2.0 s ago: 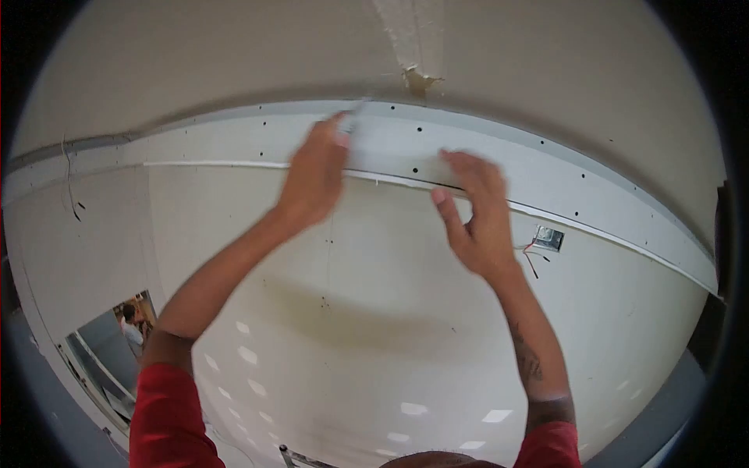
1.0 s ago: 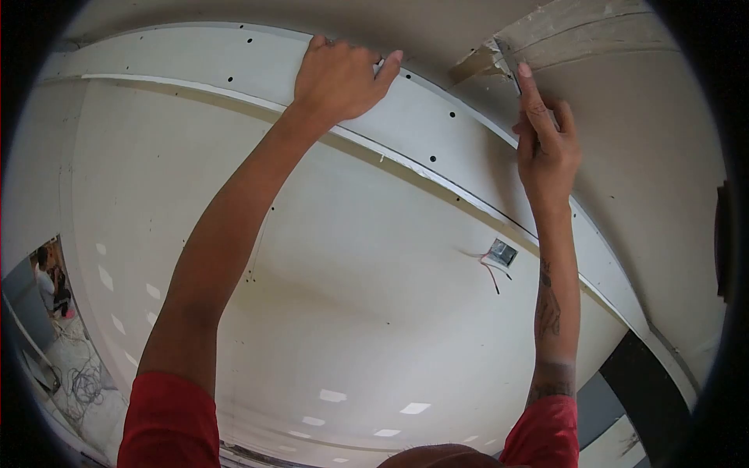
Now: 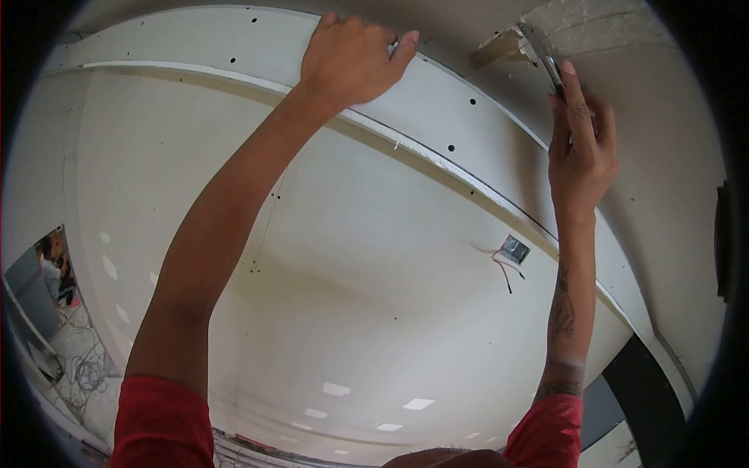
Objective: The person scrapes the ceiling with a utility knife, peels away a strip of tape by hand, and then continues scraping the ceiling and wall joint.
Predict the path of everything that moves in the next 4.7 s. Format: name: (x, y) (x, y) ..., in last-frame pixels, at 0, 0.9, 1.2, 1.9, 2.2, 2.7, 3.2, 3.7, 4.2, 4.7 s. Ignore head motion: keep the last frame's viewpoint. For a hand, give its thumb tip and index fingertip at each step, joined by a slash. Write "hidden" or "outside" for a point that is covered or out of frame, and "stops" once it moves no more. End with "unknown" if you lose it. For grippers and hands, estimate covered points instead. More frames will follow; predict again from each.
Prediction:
utility knife: (552, 73) (532, 119) (562, 101) (566, 82) (559, 81) (555, 71) (542, 106) (554, 70) (562, 89) (566, 79)
right hand: (559, 106)/(556, 69) (563, 152)/(532, 117) (559, 121)/(556, 88) (567, 113)/(561, 83) (565, 109)/(558, 82) (560, 103)/(553, 73) (569, 143)/(543, 111) (563, 108)/(551, 72) (568, 122)/(555, 88) (582, 112)/(562, 77)

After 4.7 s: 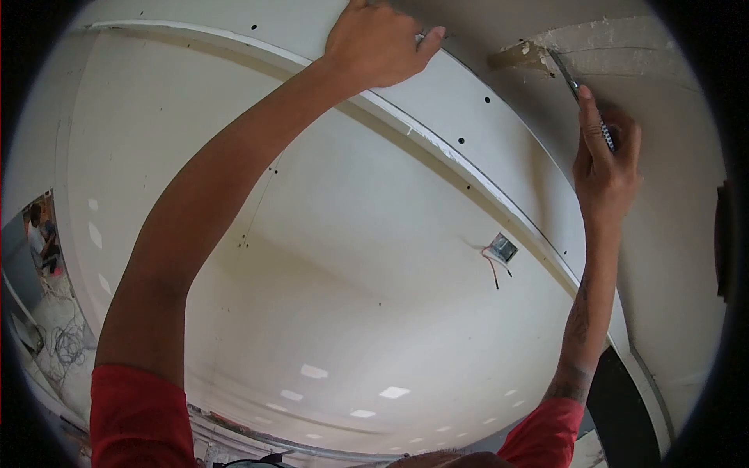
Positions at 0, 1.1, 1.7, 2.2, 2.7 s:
utility knife: (578, 94) hidden (586, 62) (572, 62) (582, 59)

